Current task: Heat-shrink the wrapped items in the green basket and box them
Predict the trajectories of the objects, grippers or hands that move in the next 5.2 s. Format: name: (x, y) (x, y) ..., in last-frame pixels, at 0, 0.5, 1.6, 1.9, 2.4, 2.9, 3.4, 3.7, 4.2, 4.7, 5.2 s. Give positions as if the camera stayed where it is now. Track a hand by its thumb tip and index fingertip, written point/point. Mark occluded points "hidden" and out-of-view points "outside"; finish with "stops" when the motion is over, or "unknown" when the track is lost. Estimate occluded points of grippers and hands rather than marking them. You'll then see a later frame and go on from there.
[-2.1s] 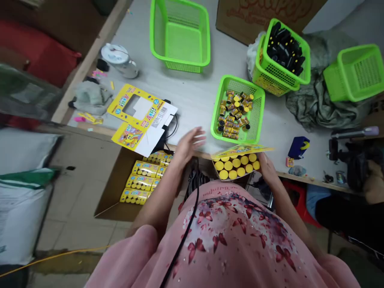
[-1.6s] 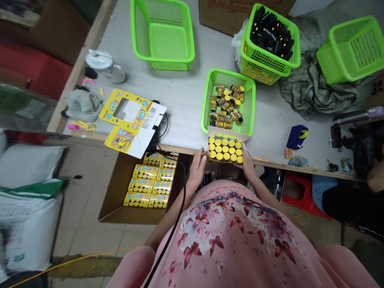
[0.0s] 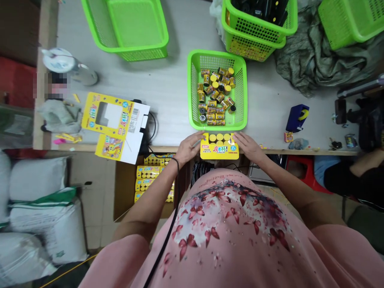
yellow display box of small canisters: (220, 146) (219, 144) (218, 142) (218, 142) (220, 142) (222, 141) (218, 139) (218, 139) (218, 139) (218, 139) (224, 138)
left hand: (203, 146)/(206, 138) (204, 153)/(212, 144) (207, 152)/(211, 142) (207, 152)/(212, 142) (209, 153)/(213, 140) (208, 153)/(218, 146) (259, 156)/(275, 148) (290, 129)/(294, 124) (296, 124)/(294, 124) (296, 127)/(297, 123) (235, 152)/(238, 143)
right hand: (242, 145)/(231, 138) (231, 153)/(225, 141) (232, 152)/(223, 142) (232, 154)/(223, 142) (232, 157)/(222, 143) (232, 155)/(224, 150) (308, 131)/(306, 131) (305, 125)/(300, 124) (306, 123)/(301, 127) (306, 134)/(304, 135) (244, 154)/(240, 149)

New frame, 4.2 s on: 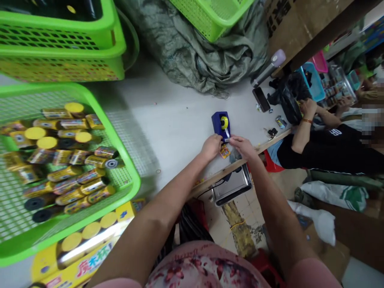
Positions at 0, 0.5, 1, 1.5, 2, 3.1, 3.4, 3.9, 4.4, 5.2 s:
yellow display box of small canisters: (84, 250) (84, 250) (101, 242) (118, 231) (126, 224) (144, 255) (130, 282) outside outside outside
left hand: (221, 142)/(221, 141) (221, 147)/(222, 140) outside outside outside/(87, 278) outside outside outside outside outside
right hand: (228, 141)/(228, 142) (237, 148)/(237, 149) outside/(127, 260) outside/(120, 243) (98, 287)/(129, 236) outside/(144, 248) outside/(125, 280) outside outside outside

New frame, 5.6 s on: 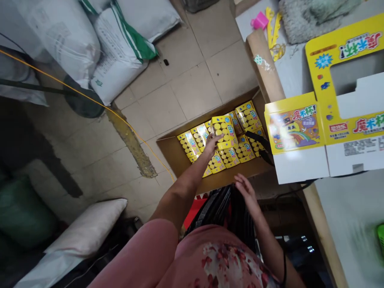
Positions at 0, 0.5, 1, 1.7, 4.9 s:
yellow display box of small canisters: (224, 132) (234, 121) (233, 122) (234, 122) hidden
left hand: (224, 137)/(214, 134) (233, 126)/(223, 124) (233, 128)/(231, 129) (235, 140)/(236, 129) unknown
right hand: (238, 184)/(238, 175) (237, 193)/(234, 187) (239, 190)/(234, 186) (243, 194)/(236, 188) unknown

